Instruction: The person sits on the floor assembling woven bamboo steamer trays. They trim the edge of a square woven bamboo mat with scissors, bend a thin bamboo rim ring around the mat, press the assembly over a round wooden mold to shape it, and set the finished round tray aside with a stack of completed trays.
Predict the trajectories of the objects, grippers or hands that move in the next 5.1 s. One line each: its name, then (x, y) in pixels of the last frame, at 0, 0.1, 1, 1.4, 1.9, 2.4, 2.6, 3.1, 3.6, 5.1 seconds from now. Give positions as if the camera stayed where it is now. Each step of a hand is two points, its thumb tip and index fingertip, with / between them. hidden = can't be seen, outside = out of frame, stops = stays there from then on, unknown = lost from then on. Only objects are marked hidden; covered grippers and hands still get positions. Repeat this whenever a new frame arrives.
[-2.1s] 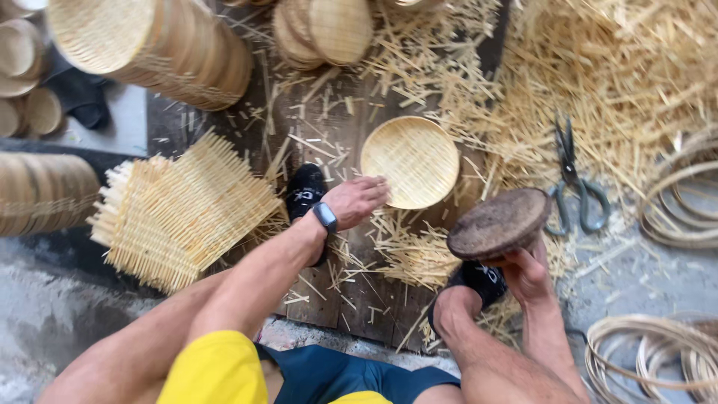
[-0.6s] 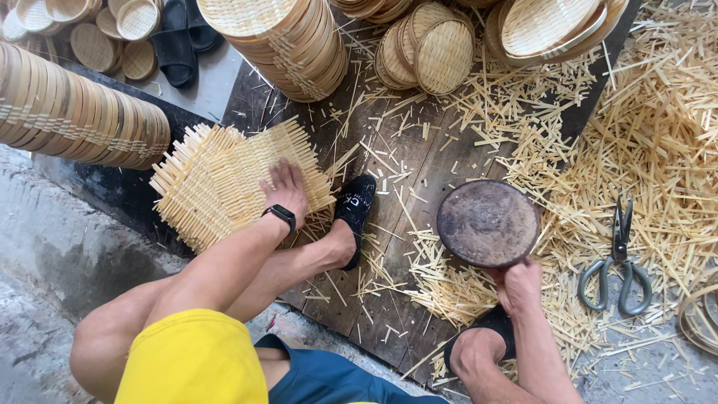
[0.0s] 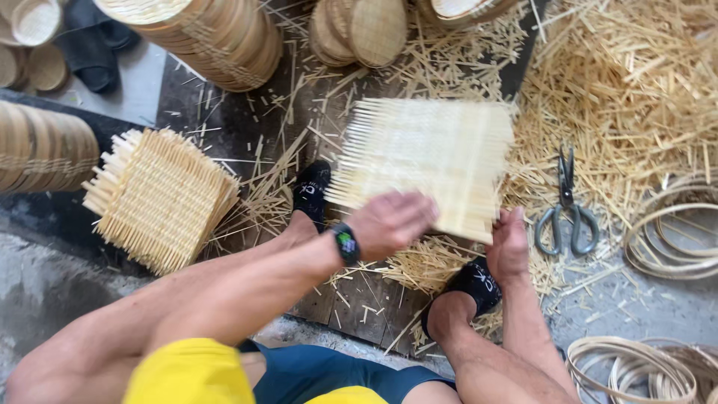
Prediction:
woven bamboo mat: (424, 166) (443, 197) (436, 201) stops
thin bamboo rim ring: hidden hidden (691, 252) (685, 245) (699, 281) (549, 304) (499, 281) (444, 243) (454, 198) (430, 203)
left hand: (418, 218)/(433, 208) (432, 250)/(450, 237) (373, 189)/(340, 156) (338, 175)/(305, 147) (539, 279)/(564, 250) (520, 229)/(530, 234) (469, 196)/(470, 220) (434, 143)/(432, 186) (420, 136)/(411, 158) (389, 185)/(384, 175)
right hand: (517, 211)/(480, 206) (508, 210)/(487, 206) (602, 248)/(623, 252) (656, 273)/(652, 278) (657, 282)/(666, 274) (569, 243)/(580, 229) (498, 222)/(507, 208) (434, 194)/(440, 179) (518, 164)/(501, 183) (475, 213)/(481, 209)

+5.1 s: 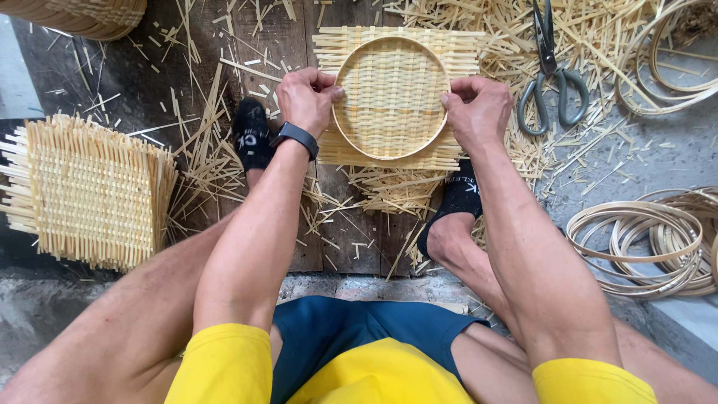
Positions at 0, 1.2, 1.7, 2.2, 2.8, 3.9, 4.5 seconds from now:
round dark wooden mold: hidden hidden hidden hidden (422, 63) (405, 96) (395, 97)
woven bamboo mat: (393, 99) (397, 93) (410, 88) (397, 88) (412, 63) (410, 96) (402, 97)
thin bamboo rim ring: (392, 98) (395, 100) (401, 97) (397, 92) (412, 69) hidden hidden
large grey-handled scissors: (549, 70) (549, 70) (549, 70) (549, 70) (549, 70) (492, 107) (470, 116)
left hand: (341, 91)/(331, 80) (368, 58)/(363, 42) (406, 30)/(404, 30) (404, 19)/(398, 24) (414, 94)/(411, 85) (420, 135)/(409, 56) (418, 125)/(393, 58)
right hand: (447, 96)/(453, 89) (390, 132)/(413, 76) (362, 155)/(367, 106) (421, 31)/(417, 36) (625, 113)/(632, 110) (489, 129)/(516, 108) (473, 140)/(482, 138)

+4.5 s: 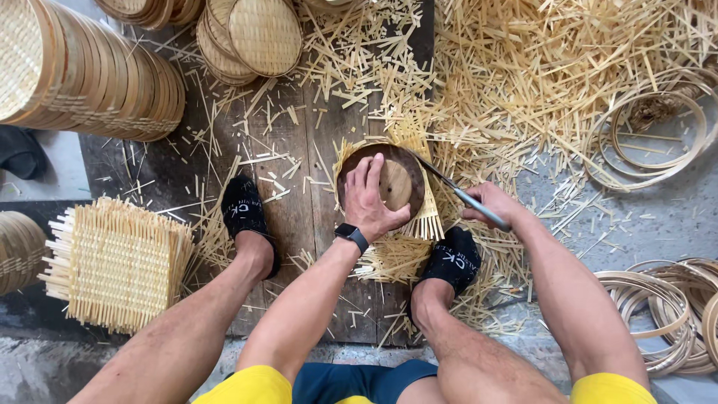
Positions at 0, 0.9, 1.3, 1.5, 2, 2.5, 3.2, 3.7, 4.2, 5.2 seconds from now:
round dark wooden mold: (383, 184) (389, 195) (384, 194) (391, 196) (387, 192) (383, 193) (383, 192) (387, 194) (385, 195) (388, 205)
woven bamboo mat: (387, 186) (388, 194) (382, 192) (388, 191) (383, 187) (379, 190) (377, 185) (382, 185) (383, 185) (382, 201)
large grey-handled scissors: (458, 192) (457, 179) (464, 174) (448, 174) (446, 172) (462, 168) (443, 167) (445, 171) (450, 178) (432, 176)
left hand: (405, 206)/(379, 154) (401, 221)/(397, 162) (409, 212)/(378, 159) (405, 223)/(395, 164) (398, 218)/(388, 161) (386, 232)/(401, 173) (394, 221)/(391, 163) (385, 231)/(395, 167) (397, 216)/(380, 159) (381, 238)/(413, 200)
right hand: (462, 214)/(471, 212) (466, 191)/(484, 183) (469, 190)/(493, 177) (463, 189)/(482, 177) (467, 181)/(477, 169) (472, 183)/(488, 178) (463, 182)/(478, 174) (471, 178)/(479, 175) (466, 188)/(482, 184) (458, 190)/(474, 170)

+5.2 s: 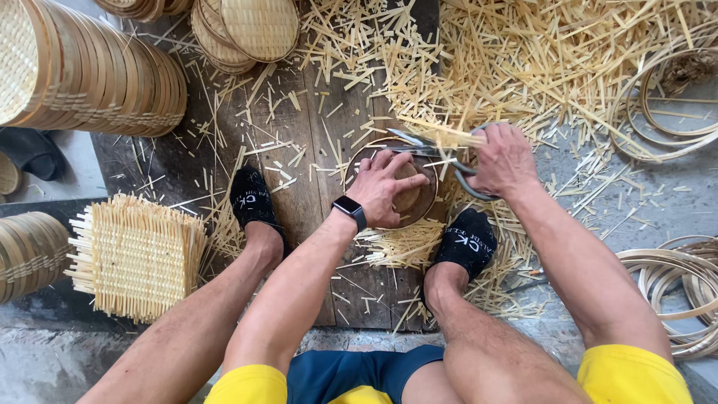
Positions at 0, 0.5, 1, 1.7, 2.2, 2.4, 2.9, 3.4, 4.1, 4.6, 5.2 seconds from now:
round dark wooden mold: (392, 183) (387, 178) (386, 180) (380, 168) (420, 180) (420, 180) (420, 180) (407, 192) (377, 176) (372, 188) (489, 165)
woven bamboo mat: (392, 183) hidden hidden hidden hidden hidden hidden hidden hidden (407, 133) (348, 147)
thin bamboo rim ring: (392, 183) (390, 177) (387, 182) (379, 177) (379, 179) (392, 185) (406, 190) (405, 188) (410, 160) (408, 131) (349, 147)
large grey-handled scissors: (444, 154) (444, 151) (440, 150) (521, 215) (577, 62) (528, 114) (522, 103) stops
left hand: (392, 221)/(425, 180) (406, 212)/(418, 161) (389, 221)/(419, 177) (407, 194)/(387, 145) (369, 139)/(352, 127) (389, 139)/(381, 138) (416, 145)/(406, 143) (370, 178)/(360, 174) (389, 185)/(389, 179) (400, 152)/(400, 134) (414, 165)/(391, 133)
right hand: (472, 168)/(489, 144) (472, 168)/(491, 148) (468, 166)/(487, 148) (516, 235)/(535, 230) (544, 86)/(569, 102) (500, 161)/(526, 153) (441, 181)/(444, 180) (444, 188)/(445, 185) (440, 184)/(436, 190) (435, 166)/(451, 143) (495, 166)/(554, 133)

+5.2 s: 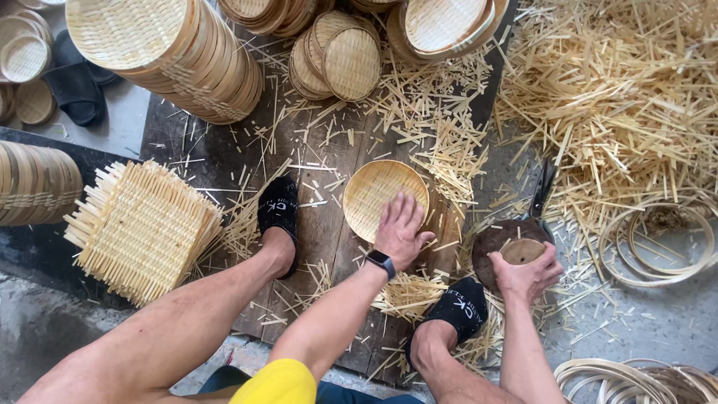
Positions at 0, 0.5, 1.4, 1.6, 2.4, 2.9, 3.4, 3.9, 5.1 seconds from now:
round dark wooden mold: (514, 256) (505, 254) (500, 238) (437, 233) (377, 212) hidden hidden hidden hidden
woven bamboo mat: (385, 201) (234, 4) outside (117, 19) stops
thin bamboo rim ring: (385, 201) (236, 4) outside (117, 19) stops
woven bamboo mat: (148, 232) (148, 232) (148, 232) (148, 232) (137, 184) (410, 213) (410, 221) stops
thin bamboo rim ring: hidden hidden hidden hidden hidden (661, 257) (661, 257) (661, 257) (453, 306)
left hand: (432, 233)/(421, 200) (251, 77)/(268, 69) (176, 44)/(148, 7) (233, 170)/(185, 126) (186, 168)/(188, 172) (412, 274)/(422, 251) (367, 218)/(363, 209) (349, 213)/(326, 192) (464, 243)/(460, 295)
right hand: (495, 255)/(550, 244) (496, 246)/(552, 236) (532, 235)/(550, 219) (504, 252)/(491, 207) (446, 233)/(438, 238) (454, 228)/(461, 219) (445, 237)/(452, 227) (603, 306)/(642, 285) (479, 323)/(473, 318)

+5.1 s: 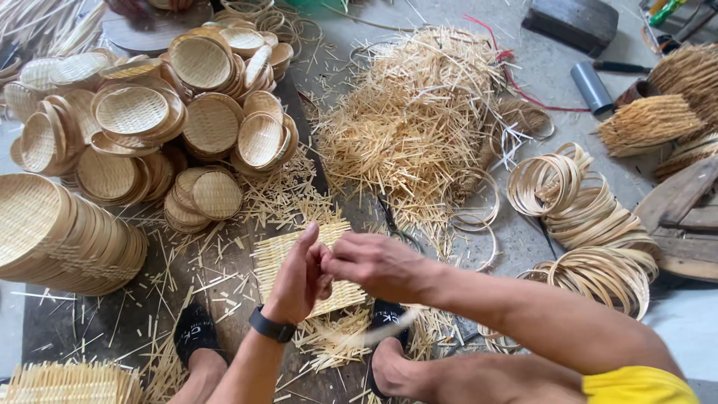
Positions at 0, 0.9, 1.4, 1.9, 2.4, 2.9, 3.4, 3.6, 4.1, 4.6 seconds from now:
thin bamboo rim ring: (361, 303) (311, 232) (320, 253) (319, 274) (314, 278) (318, 277) (320, 276) (317, 282) (314, 289) (324, 285)
left hand: (309, 229)/(327, 261) (240, 220)/(258, 228) (252, 222)/(259, 241) (275, 273)/(270, 269) (277, 278)/(271, 269) (278, 274)/(271, 268) (280, 276)/(275, 274) (276, 285)/(271, 282) (305, 248)/(305, 241) (307, 242)/(308, 237)
right hand: (341, 266)/(335, 264) (354, 193)/(343, 213) (347, 207)/(336, 226) (345, 255)/(345, 246) (341, 260)/(342, 254) (337, 256)/(339, 250) (335, 254)/(339, 247) (328, 263)/(338, 241) (295, 314)/(290, 275) (305, 307)/(293, 277)

